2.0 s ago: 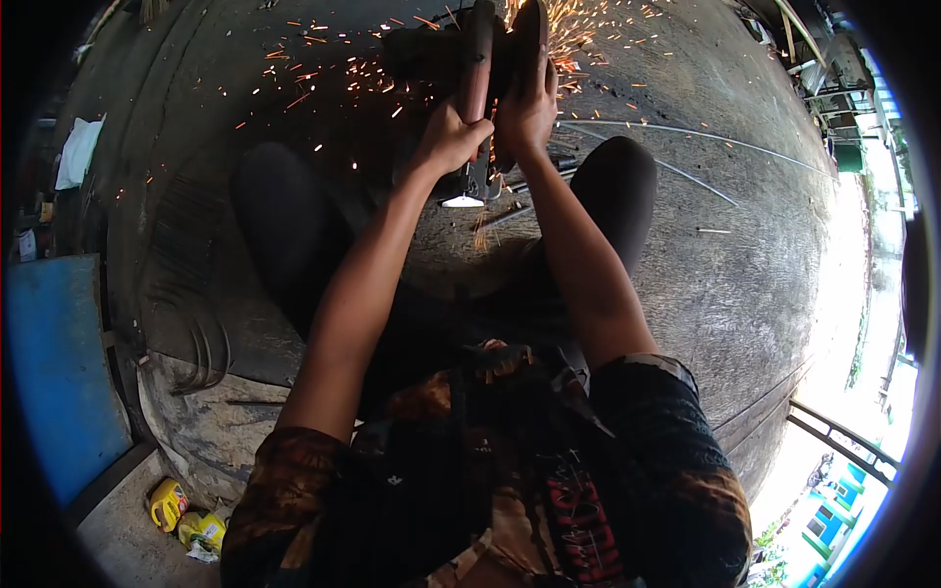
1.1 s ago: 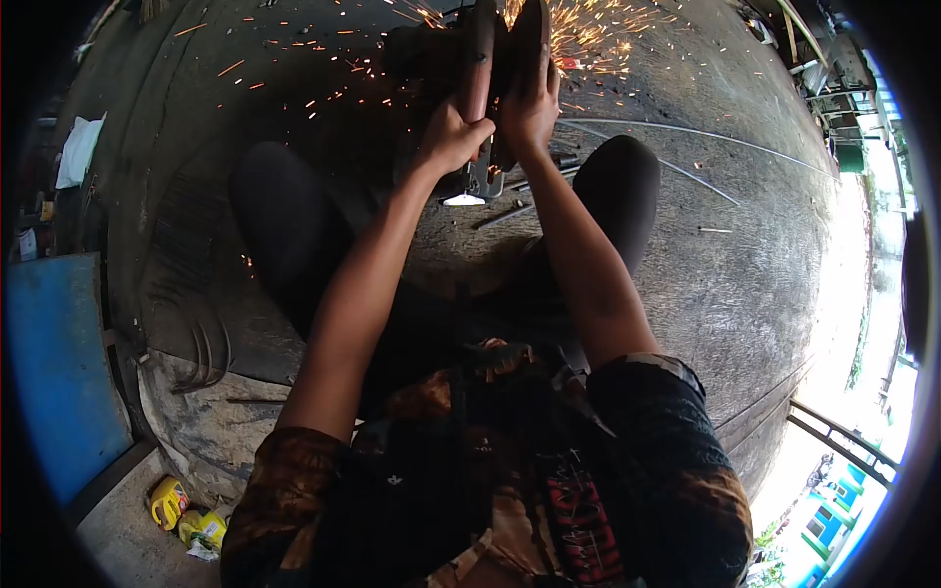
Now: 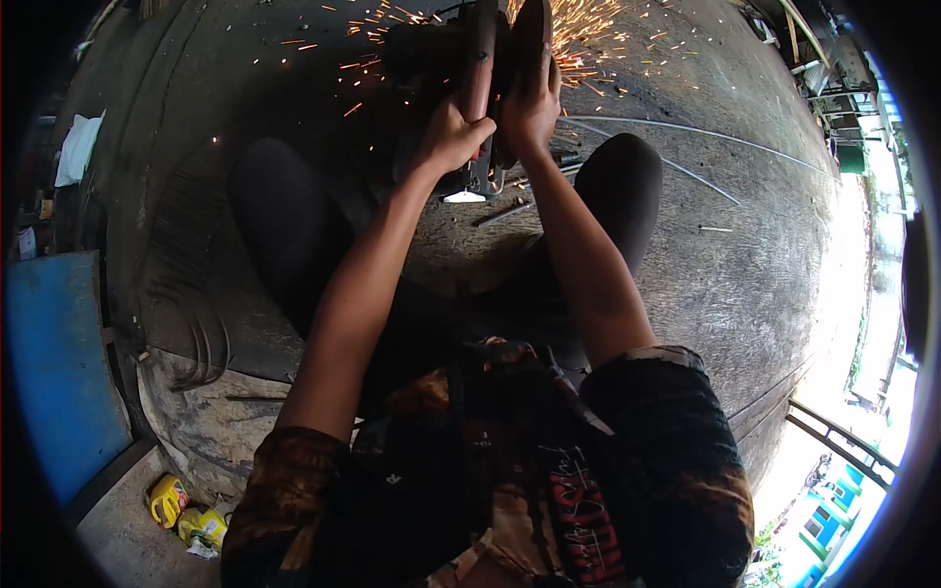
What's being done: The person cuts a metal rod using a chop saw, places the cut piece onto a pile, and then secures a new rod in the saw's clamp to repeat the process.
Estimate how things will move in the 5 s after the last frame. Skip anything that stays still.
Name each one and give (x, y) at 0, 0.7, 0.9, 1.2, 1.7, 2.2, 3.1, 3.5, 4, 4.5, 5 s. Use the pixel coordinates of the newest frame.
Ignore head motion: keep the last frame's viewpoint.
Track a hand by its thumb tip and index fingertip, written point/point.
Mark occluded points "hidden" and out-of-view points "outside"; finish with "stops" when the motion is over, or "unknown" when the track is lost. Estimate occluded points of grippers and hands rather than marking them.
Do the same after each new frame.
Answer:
red and black chop saw: (485, 56) (485, 57) (483, 62) (483, 61) (495, 60) (519, 48) (501, 9) outside (496, 14) stops
left hand: (492, 123)/(484, 116) (492, 124)/(484, 111) (491, 132)/(480, 117) (490, 131)/(479, 124) (517, 30)/(488, 47) outside outside (505, 4)/outside (434, 159)/(437, 123) (427, 181)/(432, 150) (409, 183)/(424, 156)
right hand: (522, 73)/(549, 45) (522, 75)/(548, 46) (520, 82)/(546, 54) (520, 82)/(546, 55) (530, 3)/outside outside outside outside (459, 201)/(462, 203) (455, 198)/(468, 197) (454, 218)/(456, 220)

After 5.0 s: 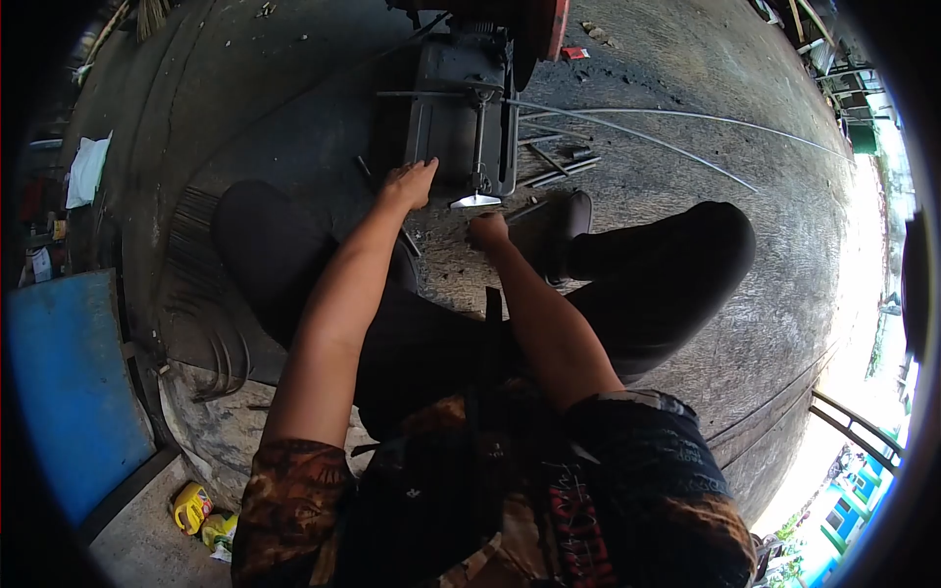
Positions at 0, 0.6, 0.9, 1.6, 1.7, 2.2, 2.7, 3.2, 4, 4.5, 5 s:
short metal rod: (441, 94) (441, 94) (441, 94) (441, 94) (441, 94) (441, 94) (441, 94) (435, 97) (395, 120) (385, 105) (391, 82)
left hand: (418, 189)/(432, 160) (416, 197)/(431, 163) (414, 199)/(426, 165) (412, 193)/(422, 163) (410, 194)/(420, 165) (395, 184)/(403, 154) (371, 156)/(373, 120) (358, 157)/(355, 126) (359, 148)/(357, 121) (361, 115)/(361, 92) (362, 99)/(366, 74)
right hand: (466, 222)/(469, 224) (487, 209)/(500, 209) (485, 192)/(491, 188) (440, 222)/(446, 208) (445, 237)/(451, 229) (444, 191)/(455, 170) (422, 134)/(422, 125) (412, 101)/(411, 94) (392, 122)/(384, 113) (392, 114)/(377, 96) (408, 103)/(390, 75)

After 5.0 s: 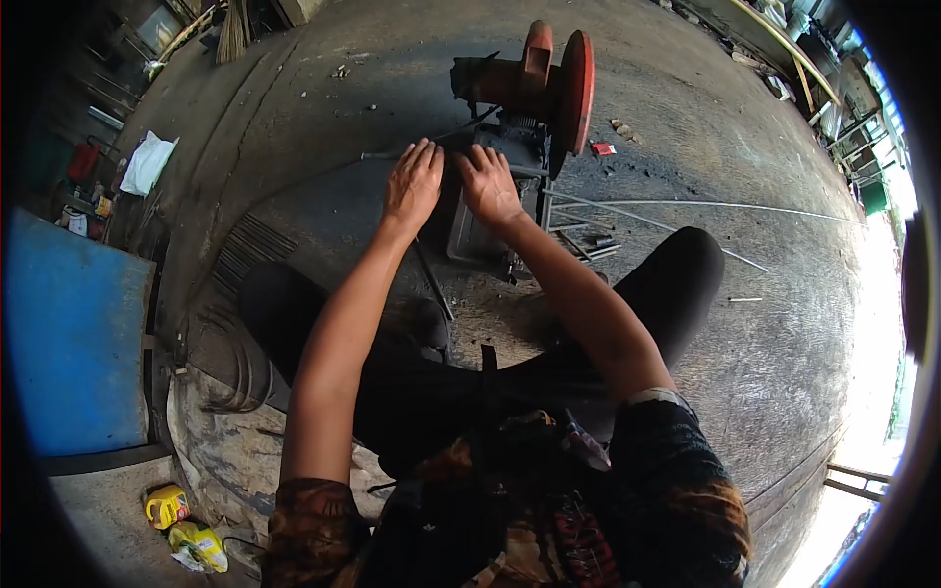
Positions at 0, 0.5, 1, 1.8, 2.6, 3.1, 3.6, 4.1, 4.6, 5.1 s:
red and black chop saw: (534, 91) (534, 91) (551, 114) (537, 109) (529, 106) (544, 115) (543, 120) (541, 121) (544, 119) (535, 103)
short metal rod: (453, 160) (612, 115) (634, 173) (588, 226) (572, 236) (566, 232) (565, 233) (565, 235) (569, 245) (574, 244)
left hand: (433, 168)/(438, 149) (603, 122)/(619, 94) (603, 66)/(601, 34) (546, 36)/(526, 27) (554, 62)/(546, 70) (581, 102)/(600, 93) (582, 103)/(601, 94) (584, 105)/(600, 94) (588, 99)/(601, 80) (561, 60)/(551, 70)
right hand: (467, 177)/(456, 153) (623, 136)/(627, 118) (641, 181)/(648, 171) (596, 220)/(588, 227) (578, 226)/(570, 242) (574, 225)/(569, 242) (573, 228)/(567, 241) (573, 228)/(567, 242) (578, 227)/(567, 239) (584, 232)/(568, 241)

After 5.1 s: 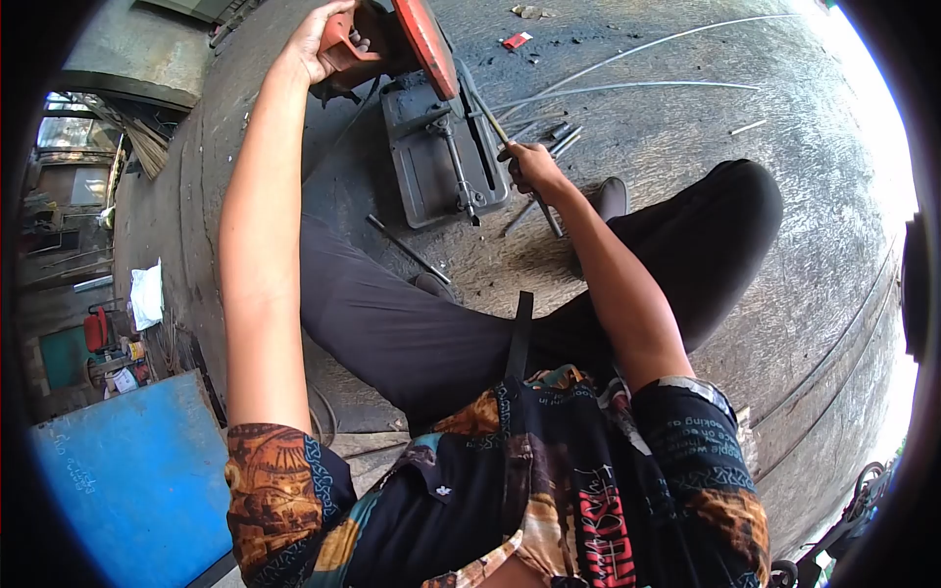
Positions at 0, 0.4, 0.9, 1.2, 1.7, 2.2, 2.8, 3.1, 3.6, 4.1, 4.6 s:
left hand: (351, 5)/(359, 17) (354, 9)/(359, 21) (380, 17)/outside (384, 27)/outside (382, 26)/outside (385, 27)/(396, 1) (387, 27)/(396, 3) (387, 28)/(395, 4) stops
right hand: (509, 141)/(499, 160) (502, 145)/(506, 153) (499, 144)/(502, 153) (497, 144)/(499, 153) (490, 141)/(498, 158) (496, 143)/(496, 138) (496, 144)/(491, 140) (492, 147)/(492, 136) (491, 142)/(482, 142) (491, 146)/(489, 142) (491, 144)/(485, 134)

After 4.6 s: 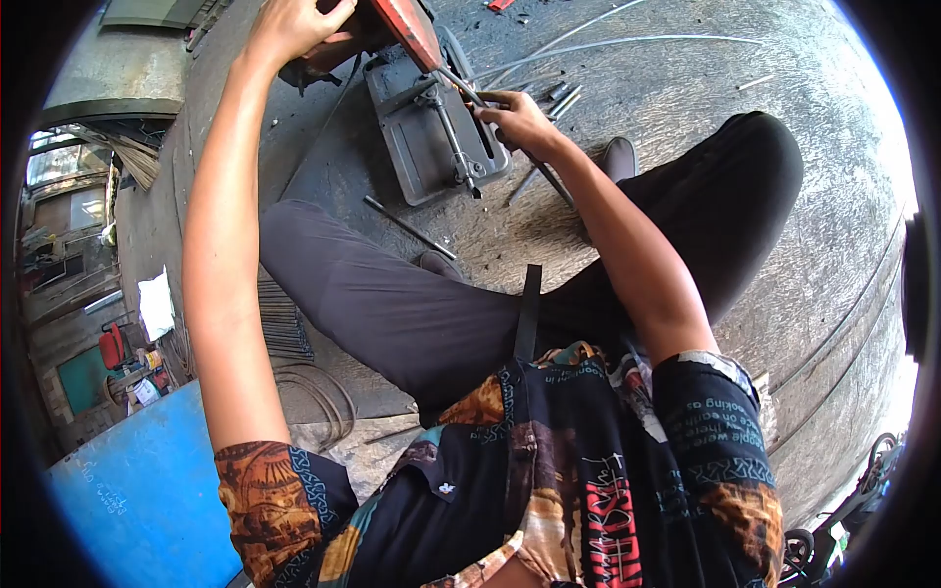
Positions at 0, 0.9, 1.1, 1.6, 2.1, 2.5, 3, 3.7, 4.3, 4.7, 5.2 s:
short metal rod: (506, 126) (508, 128) (518, 95) (502, 51) (503, 49) (505, 47) (538, 73) (539, 81) (522, 88) (524, 114) (506, 111)
left hand: (352, 2)/outside outside (348, 1)/outside outside outside outside outside outside outside outside (365, 0)/outside
right hand: (482, 111)/(475, 101) (477, 110)/(474, 98) (492, 93)/(486, 74) (491, 54)/(487, 50) (490, 52)/(487, 48) (491, 51)/(487, 47) (525, 42)/(518, 39) (528, 79)/(527, 75) (510, 70)/(502, 76) (504, 89)/(503, 102) (484, 99)/(494, 112)

